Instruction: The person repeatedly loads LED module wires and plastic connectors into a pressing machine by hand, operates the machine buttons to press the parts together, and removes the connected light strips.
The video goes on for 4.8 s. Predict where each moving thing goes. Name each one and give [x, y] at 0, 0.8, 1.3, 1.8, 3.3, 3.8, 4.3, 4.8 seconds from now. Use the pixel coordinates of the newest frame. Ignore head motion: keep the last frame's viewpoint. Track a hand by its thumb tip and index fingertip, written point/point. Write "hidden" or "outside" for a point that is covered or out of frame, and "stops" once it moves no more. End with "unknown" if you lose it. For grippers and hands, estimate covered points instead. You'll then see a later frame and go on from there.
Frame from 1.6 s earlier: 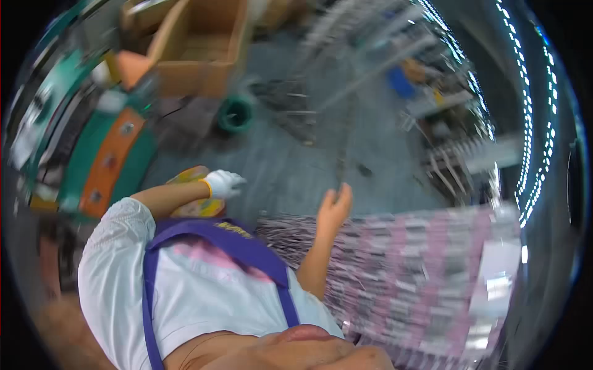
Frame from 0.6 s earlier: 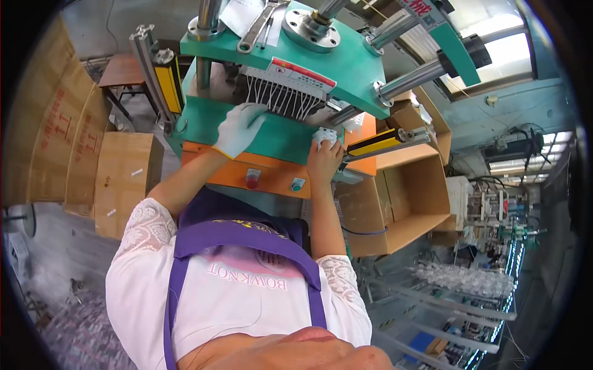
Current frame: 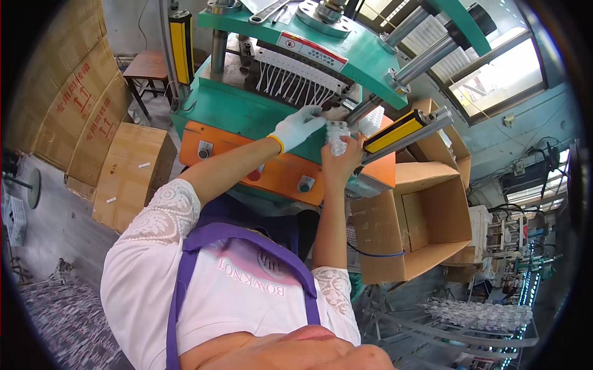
bunch of white wired LED module strings: [296, 86] [296, 86] [296, 86] [296, 86] [296, 86] [298, 87] [283, 108] [289, 92]
clear plastic connector strip: [335, 129] [262, 66] [279, 62] [281, 64] hidden hidden hidden hidden
clear plastic connector strip: [337, 142] [318, 105] [314, 75] [320, 78] hidden hidden hidden hidden
left hand: [320, 121]/[316, 109] [270, 71]/[264, 54] [272, 66]/[268, 55] [276, 63]/[271, 60] [234, 120]/[240, 111] [282, 80]/[279, 92] [251, 136]/[249, 148] [249, 88]/[246, 83]
right hand: [324, 145]/[338, 137] [313, 114]/[322, 106] [316, 84]/[312, 76] [306, 85]/[307, 72] [304, 150]/[309, 138] [314, 96]/[312, 103] [308, 148]/[302, 150] [318, 138]/[321, 151]

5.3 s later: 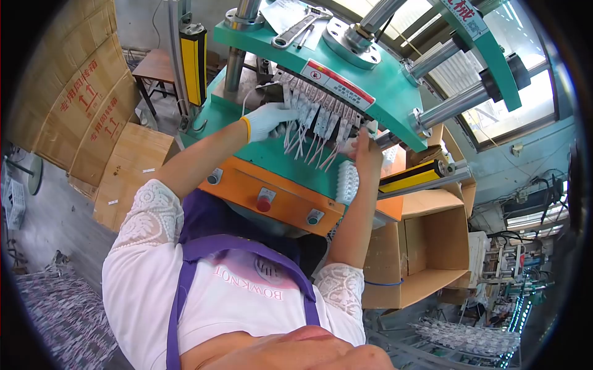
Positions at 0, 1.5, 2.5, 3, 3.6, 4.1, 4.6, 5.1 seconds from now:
bunch of white wired LED module strings: [315, 120] [295, 141] stops
clear plastic connector strip: hidden hidden hidden [323, 138] [300, 87] stops
clear plastic connector strip: hidden hidden hidden [327, 152] [339, 140] [336, 106] stops
left hand: [299, 112]/[296, 118] [280, 89]/[286, 83] [312, 113]/[307, 89] [323, 134]/[327, 122] [290, 83]/[286, 78] [289, 84]/[285, 79] [290, 83]/[286, 79] [291, 86]/[290, 83]
right hand: [356, 130]/[349, 146] [334, 119]/[341, 109] [340, 140]/[352, 131] [323, 151]/[340, 136] [331, 145]/[344, 134] [333, 114]/[331, 104] [330, 116]/[327, 100] [322, 114]/[317, 94]

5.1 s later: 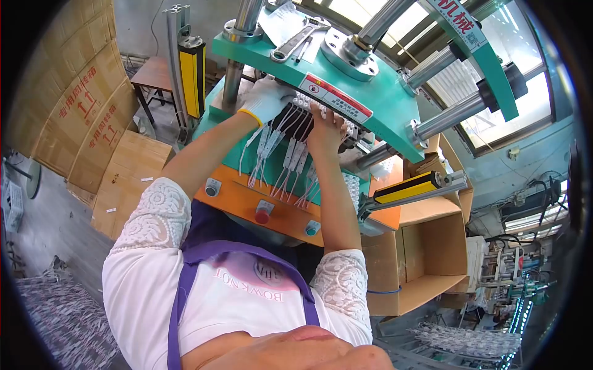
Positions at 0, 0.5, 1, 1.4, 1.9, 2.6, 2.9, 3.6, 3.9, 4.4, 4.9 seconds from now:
bunch of white wired LED module strings: [289, 153] [289, 153] [289, 153] [289, 153] [289, 153] [299, 167] [302, 170] [289, 183] [289, 183] [278, 175] [281, 176]
left hand: [289, 98]/[288, 95] [288, 106]/[292, 100] [217, 191]/[233, 169] [211, 191]/[226, 172] [217, 183]/[228, 164] [288, 153]/[287, 157] [294, 139]/[300, 140] [283, 135]/[289, 123] [321, 159]/[325, 145] [316, 180]/[311, 170] [325, 181]/[332, 173]
right hand: [320, 126]/[314, 106] [315, 125]/[313, 105] [311, 228]/[315, 204] [312, 230]/[315, 209] [301, 185]/[313, 183] [327, 161]/[327, 168] [335, 153]/[324, 160] [343, 174]/[351, 173] [349, 177]/[357, 172] [328, 189]/[339, 176] [317, 194]/[331, 176]

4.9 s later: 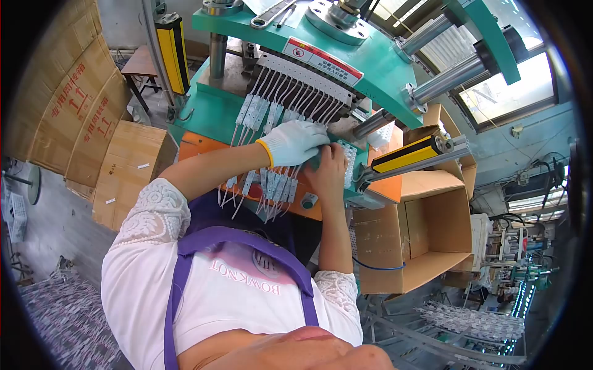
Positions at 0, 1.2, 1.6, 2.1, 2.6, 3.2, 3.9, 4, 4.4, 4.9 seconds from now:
clear plastic connector strip: [323, 142] [289, 70] [286, 69] [287, 68] [284, 69] [284, 69] hidden hidden hidden hidden
clear plastic connector strip: [315, 161] [322, 117] [325, 84] [330, 87] [328, 89] [328, 89] hidden hidden hidden hidden
left hand: [318, 149]/[325, 140] [274, 62]/[269, 59] [272, 64]/[269, 60] [276, 78]/[275, 68] [270, 92]/[272, 73] [201, 164]/[214, 141] [239, 89]/[238, 80] [262, 79]/[266, 83] [270, 119]/[273, 122] [247, 144]/[256, 134]
right hand: [312, 165]/[325, 144] [320, 128]/[330, 115] [327, 98]/[321, 84] [326, 99]/[322, 85] [323, 107]/[322, 90] [311, 203]/[314, 188] [334, 136]/[334, 138] [337, 116]/[335, 120] [316, 131]/[313, 137] [314, 163]/[313, 174]

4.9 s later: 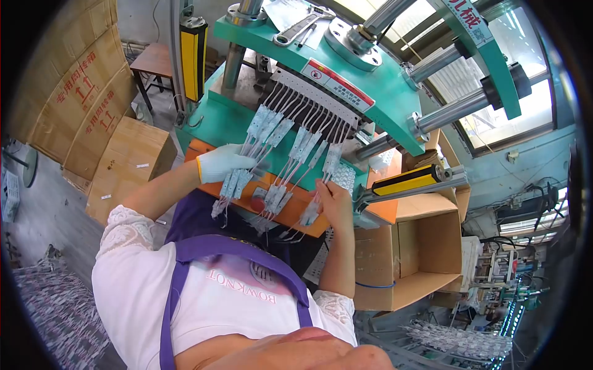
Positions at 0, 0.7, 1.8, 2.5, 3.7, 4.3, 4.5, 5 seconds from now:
clear plastic connector strip: hidden hidden hidden [324, 135] [302, 89] stops
clear plastic connector strip: hidden hidden [338, 174] [312, 173] [327, 130] [339, 109] stops
left hand: [256, 158]/[264, 149] [280, 93]/[289, 87] [318, 140]/[321, 119] [316, 132]/[320, 121] [286, 82]/[282, 79] [298, 99]/[296, 88] [300, 98]/[295, 89] [300, 104]/[298, 88]
right hand: [318, 182]/[316, 192] [327, 132]/[327, 129] [337, 166]/[350, 161] [329, 160]/[344, 149] [339, 134]/[343, 128] [335, 115]/[331, 104] [333, 119]/[329, 105] [330, 119]/[327, 103]

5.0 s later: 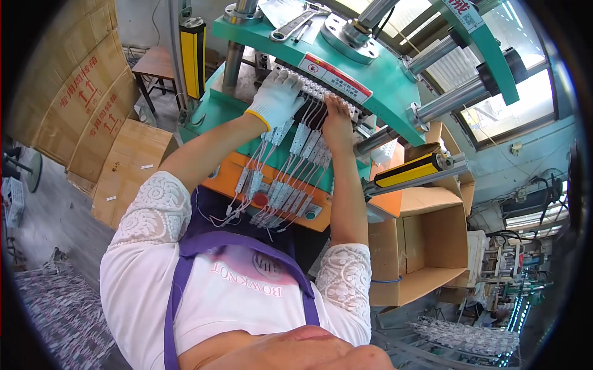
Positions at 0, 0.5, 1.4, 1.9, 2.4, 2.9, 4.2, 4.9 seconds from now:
left hand: [300, 99]/[297, 83] [210, 174]/[225, 138] [265, 142]/[278, 135] [285, 104]/[287, 109] [286, 99]/[295, 96] [248, 116]/[255, 100] [275, 87]/[292, 81] [308, 115]/[312, 92]
right hand: [330, 112]/[326, 97] [310, 216]/[317, 189] [297, 190]/[306, 175] [336, 124]/[334, 122] [341, 125]/[332, 122] [334, 170]/[337, 165] [332, 118]/[339, 106] [339, 172]/[353, 166]

